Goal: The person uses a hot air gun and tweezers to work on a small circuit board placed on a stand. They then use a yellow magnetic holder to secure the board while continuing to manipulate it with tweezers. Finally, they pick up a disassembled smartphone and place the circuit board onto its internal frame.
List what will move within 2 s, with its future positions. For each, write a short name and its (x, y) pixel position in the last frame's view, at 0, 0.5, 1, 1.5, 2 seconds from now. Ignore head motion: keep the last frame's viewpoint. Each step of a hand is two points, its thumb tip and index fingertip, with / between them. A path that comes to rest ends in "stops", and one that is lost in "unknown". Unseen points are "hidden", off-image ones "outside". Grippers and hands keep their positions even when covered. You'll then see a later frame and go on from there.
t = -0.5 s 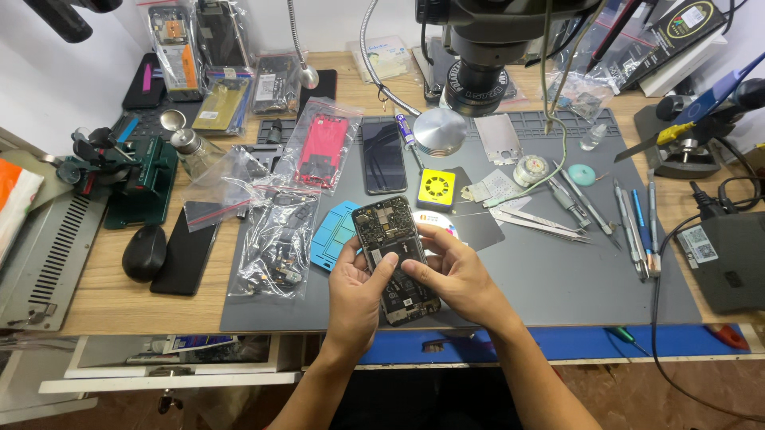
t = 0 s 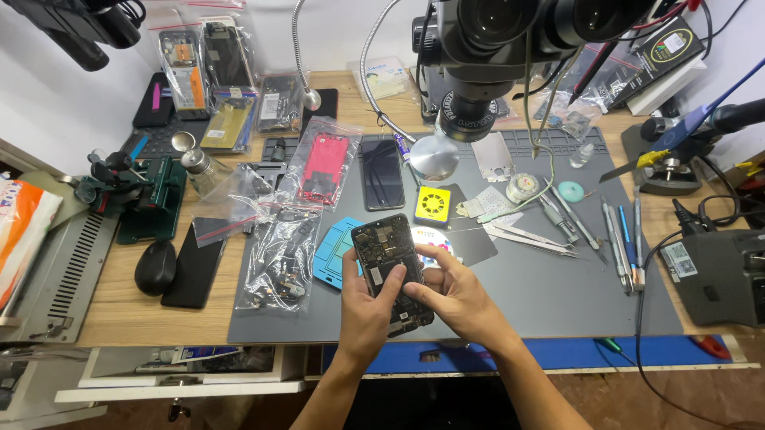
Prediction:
disassembled black smartphone: (393, 276) (403, 274) (408, 272) (421, 269) (428, 266)
left hand: (400, 267)/(383, 242) (414, 265)/(396, 241) (422, 266)/(402, 245) (433, 262)/(417, 243) (436, 260)/(426, 242)
right hand: (409, 287)/(406, 251) (417, 255)/(405, 239) (421, 252)/(413, 240) (435, 250)/(424, 237) (438, 250)/(430, 229)

